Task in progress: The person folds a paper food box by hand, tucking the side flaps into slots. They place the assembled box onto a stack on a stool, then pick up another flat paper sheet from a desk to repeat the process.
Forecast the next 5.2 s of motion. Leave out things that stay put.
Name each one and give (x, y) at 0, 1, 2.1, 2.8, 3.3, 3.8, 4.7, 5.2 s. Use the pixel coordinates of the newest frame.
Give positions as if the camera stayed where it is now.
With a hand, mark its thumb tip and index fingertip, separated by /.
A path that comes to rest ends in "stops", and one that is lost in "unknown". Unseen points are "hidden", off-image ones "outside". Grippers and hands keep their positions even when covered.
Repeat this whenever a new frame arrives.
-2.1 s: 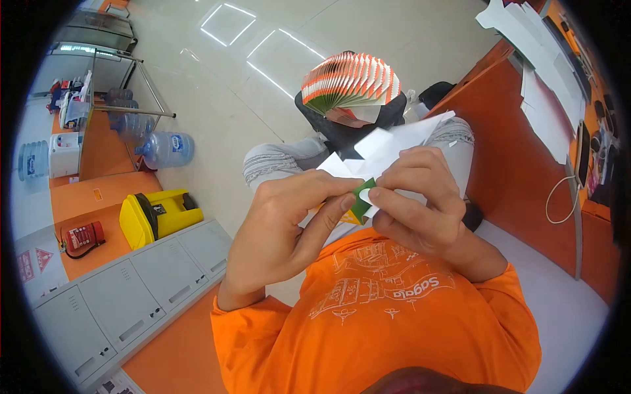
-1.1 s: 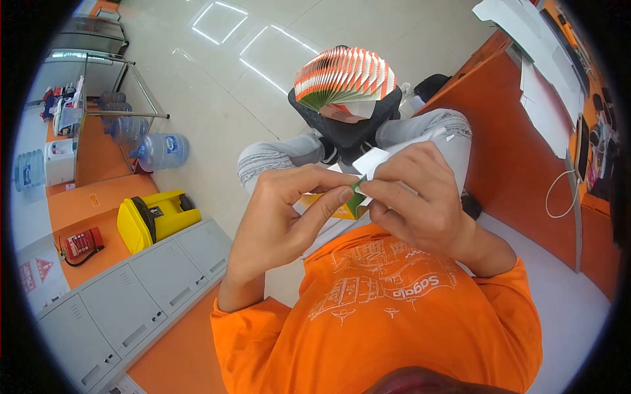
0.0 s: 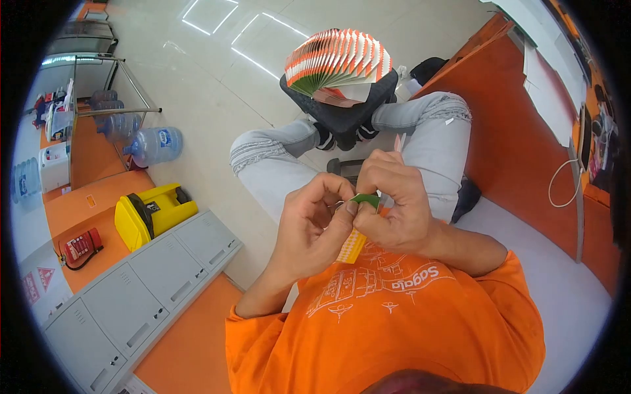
printed paper food box: (365, 204) (364, 219) (381, 184) (376, 188) (376, 189) (358, 206) (395, 171) (370, 182)
left hand: (354, 205)/(352, 199) (354, 225)/(352, 221) (365, 212)/(371, 201) (358, 209)/(363, 203) (361, 213)/(364, 206) (355, 244)/(360, 226) (408, 153)/(396, 167) (397, 176)/(397, 176)
right hand: (357, 209)/(371, 202) (362, 227)/(370, 218) (393, 224)/(386, 208) (384, 217)/(380, 205) (384, 218)/(381, 208) (374, 228)/(373, 220) (414, 212)/(424, 212) (430, 194)/(432, 186)

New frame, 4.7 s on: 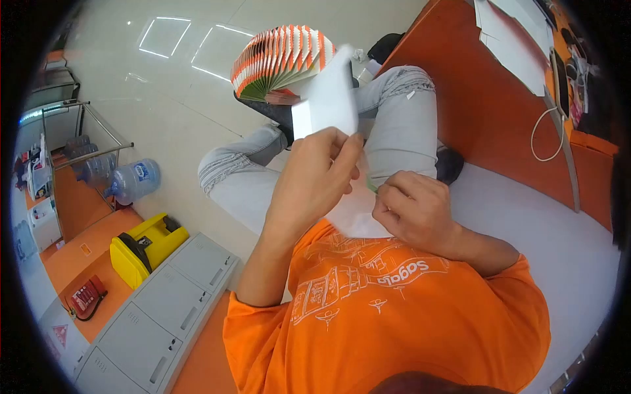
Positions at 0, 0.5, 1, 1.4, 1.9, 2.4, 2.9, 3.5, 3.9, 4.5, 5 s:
printed paper food box: (350, 163) (326, 180) (326, 174) (305, 185) (300, 181) (299, 183) (378, 155) (345, 191) (355, 222) (355, 217) (358, 215)
left hand: (358, 141)/(351, 158) (353, 168)/(355, 167) (362, 189)/(360, 168) (351, 197)/(352, 185) (341, 197)/(341, 185) (326, 196)/(327, 185) (355, 219)/(363, 183) (337, 223)/(325, 214) (350, 233)/(340, 226) (340, 235)/(334, 232) (342, 219)/(336, 212)
right hand: (381, 201)/(390, 200) (394, 179)/(394, 170) (386, 178)/(386, 178) (382, 181)/(382, 177) (383, 182)/(378, 179) (379, 182)/(381, 177) (374, 158)/(367, 147) (372, 218)/(358, 210) (382, 239)/(377, 229) (379, 245)/(378, 242) (376, 222)/(374, 218)

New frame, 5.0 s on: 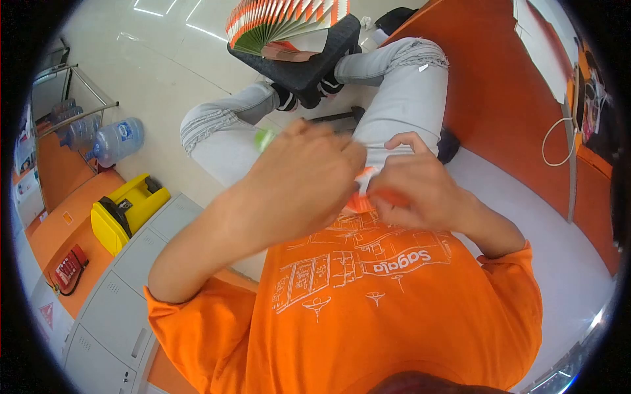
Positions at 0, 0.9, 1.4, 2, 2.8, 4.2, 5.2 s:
printed paper food box: (362, 189) (361, 156) (359, 154) (361, 166) (364, 169) (382, 198) (365, 199)
left hand: (343, 191)/(337, 182) (357, 179)/(360, 169) (360, 182)/(348, 178) (365, 190)/(362, 178) (361, 196)/(359, 193) (354, 206)/(348, 203) (341, 207)/(347, 199)
right hand: (381, 199)/(381, 195) (376, 179)/(379, 179) (380, 184)/(381, 179) (372, 195)/(382, 192) (369, 206)/(380, 203) (397, 221)/(398, 201) (384, 216)/(388, 202)

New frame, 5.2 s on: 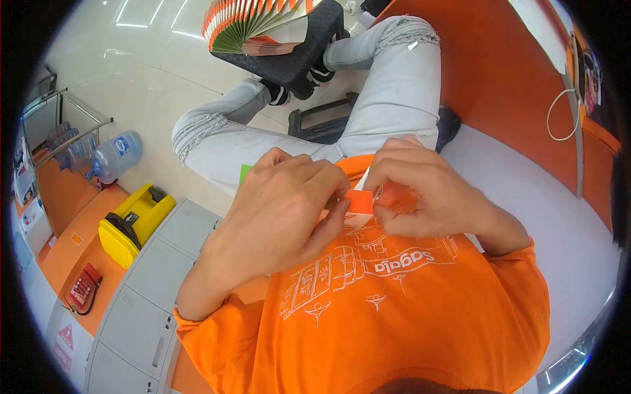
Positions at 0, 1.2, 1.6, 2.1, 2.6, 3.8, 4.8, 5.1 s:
printed paper food box: (357, 195) (362, 187) (358, 188) (358, 189) (332, 154) (321, 166) (323, 158) (323, 145)
left hand: (332, 206)/(336, 197) (348, 204)/(356, 188) (345, 207)/(362, 166) (346, 208)/(364, 165) (335, 186)/(356, 143) (254, 131)/(257, 122) (304, 154)/(307, 151) (313, 169)/(319, 155)
right hand: (380, 211)/(382, 195) (382, 218)/(382, 209) (373, 218)/(373, 214) (375, 217)/(376, 209) (364, 198)/(363, 181) (388, 179)/(381, 168) (351, 177)/(348, 167) (351, 178)/(351, 158)

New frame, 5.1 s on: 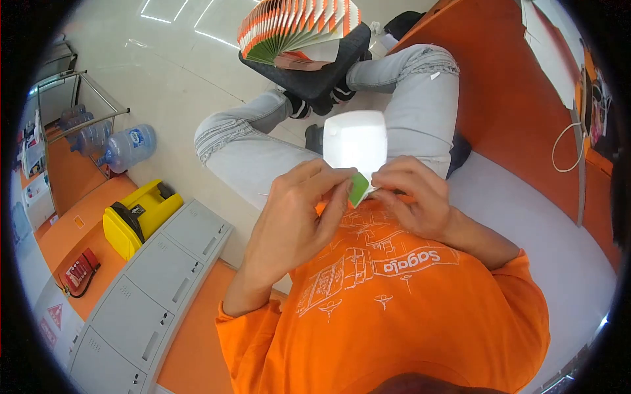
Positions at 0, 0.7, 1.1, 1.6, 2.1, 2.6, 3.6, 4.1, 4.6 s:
printed paper food box: (355, 165) (367, 177) (369, 172) (360, 184) (356, 175) (357, 192) (373, 180) (362, 199) (353, 178)
left hand: (345, 187)/(351, 174) (342, 212)/(363, 192) (355, 212)/(370, 197) (362, 232)/(365, 212) (357, 237)/(365, 218) (347, 205)/(331, 128) (363, 187)/(357, 181) (376, 197)/(371, 190) (338, 155)/(339, 151)
right hand: (376, 198)/(379, 180) (382, 219)/(376, 204) (383, 221)/(378, 211) (377, 218)/(370, 205) (373, 223)/(371, 216) (411, 240)/(407, 233) (398, 150)/(402, 166) (397, 194)/(387, 165) (366, 208)/(388, 178)

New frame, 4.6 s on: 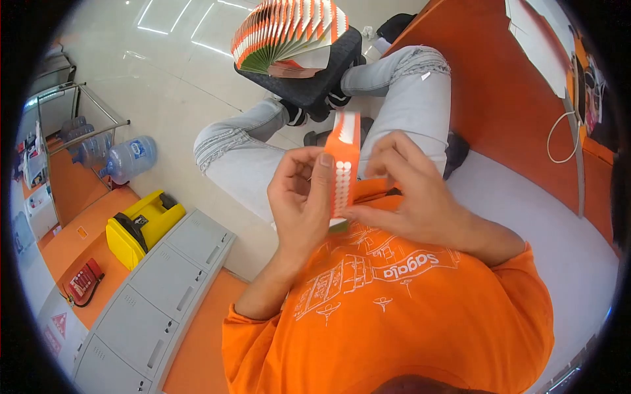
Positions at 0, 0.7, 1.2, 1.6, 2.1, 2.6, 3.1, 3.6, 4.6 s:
printed paper food box: (343, 179) (345, 155) (336, 151) (342, 154) (341, 161) (333, 165) (326, 162) (328, 165) (345, 173)
left hand: (328, 157)/(330, 154) (353, 155)/(349, 145) (362, 157)/(359, 147) (366, 161)/(364, 147) (353, 165)/(360, 152) (354, 159)/(359, 138) (360, 155)/(359, 143) (353, 159)/(349, 143) (349, 165)/(353, 153)
right hand: (357, 207)/(377, 177) (386, 149)/(381, 141) (385, 150)/(377, 141) (388, 151)/(383, 144) (380, 167)/(378, 157) (375, 169)/(374, 153) (369, 180)/(376, 153) (368, 168)/(369, 150) (359, 175)/(370, 131)

